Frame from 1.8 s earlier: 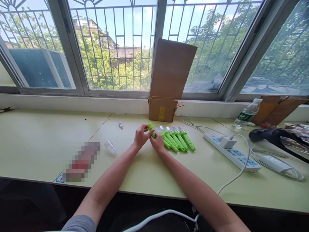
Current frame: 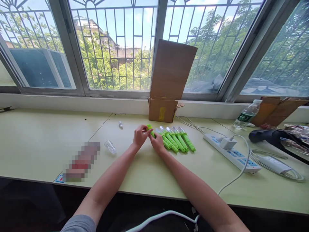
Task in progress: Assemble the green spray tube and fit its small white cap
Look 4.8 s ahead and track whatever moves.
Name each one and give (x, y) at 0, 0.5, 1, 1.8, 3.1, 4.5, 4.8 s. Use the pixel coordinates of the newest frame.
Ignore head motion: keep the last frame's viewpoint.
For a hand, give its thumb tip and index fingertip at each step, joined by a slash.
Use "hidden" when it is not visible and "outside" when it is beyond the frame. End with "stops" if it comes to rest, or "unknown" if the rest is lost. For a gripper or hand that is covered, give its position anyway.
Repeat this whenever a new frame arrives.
left hand: (153, 131)/(148, 130) (154, 131)/(148, 130) (153, 131)/(148, 130) (137, 122)/(141, 127) (141, 126)/(139, 126) stops

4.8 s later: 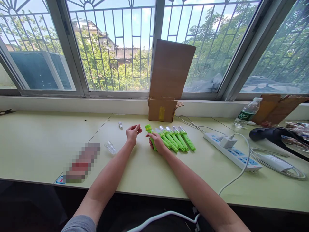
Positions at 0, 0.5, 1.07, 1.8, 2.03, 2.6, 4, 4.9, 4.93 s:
green spray tube: (152, 139) (151, 139) (151, 139) (150, 139) (150, 139) (151, 139) (147, 137) stops
small white spray cap: (121, 126) (121, 126) (121, 126) (121, 126) (121, 126) hidden (134, 128) (137, 129) (137, 129)
left hand: (140, 125)/(139, 126) (136, 127)/(135, 127) (129, 126)/(131, 126) (130, 129)/(125, 126) (129, 129)/(124, 128) (130, 126)/(130, 125) (133, 125)/(133, 127) (138, 126)/(135, 127) (138, 126)/(135, 127)
right hand: (149, 134)/(147, 137) (148, 134)/(147, 137) (148, 134)/(147, 137) (147, 135)/(146, 137) (147, 134)/(146, 137) (147, 135)/(146, 137) (143, 137)/(145, 140) (142, 139)/(145, 143) (142, 139)/(145, 143)

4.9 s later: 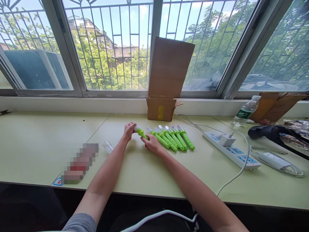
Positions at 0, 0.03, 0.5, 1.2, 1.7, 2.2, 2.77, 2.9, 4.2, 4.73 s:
green spray tube: (144, 137) (144, 137) (146, 136) (148, 136) (147, 134) (151, 135) stops
small white spray cap: (136, 128) (136, 128) (138, 128) (140, 126) (141, 124) (149, 120) stops
clear plastic cover: (108, 148) (108, 148) (108, 148) (108, 148) (108, 148) (108, 148) (108, 148) (108, 148) (124, 144) (141, 113)
left hand: (137, 125)/(135, 126) (137, 125)/(135, 126) (142, 125)/(140, 126) (144, 125)/(142, 122) (144, 123)/(144, 120) (154, 121)/(153, 118) (153, 123)/(153, 121) (147, 128)/(145, 124) (121, 146)/(126, 144) (143, 111)/(140, 105)

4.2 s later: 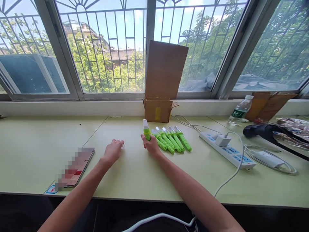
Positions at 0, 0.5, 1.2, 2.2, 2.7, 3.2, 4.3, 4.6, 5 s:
small white spray cap: (145, 123) (146, 123) (144, 124) (132, 131) (130, 132) (129, 131) (130, 131) (132, 130) (132, 129)
clear plastic cover: (122, 147) (138, 115) (142, 119) (130, 130) (129, 131) (128, 131) (129, 131) (130, 130) (131, 128)
left hand: (119, 149)/(124, 146) (140, 113)/(137, 107) (144, 115)/(139, 111) (137, 128)/(133, 129) (134, 129)/(132, 131) (134, 128)/(132, 131) (134, 128)/(132, 130) stops
right hand: (141, 135)/(145, 141) (141, 136)/(145, 141) (141, 136)/(145, 142) (142, 140)/(143, 138) (143, 142)/(142, 138) (145, 141)/(144, 135) (143, 137)/(144, 138) stops

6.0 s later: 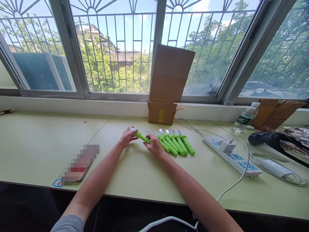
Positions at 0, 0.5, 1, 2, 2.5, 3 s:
right hand: (144, 143)/(145, 139) (143, 139)/(145, 146) (145, 141)/(145, 140) (145, 141)/(144, 138) (142, 141)/(143, 141) (143, 139)/(142, 141)

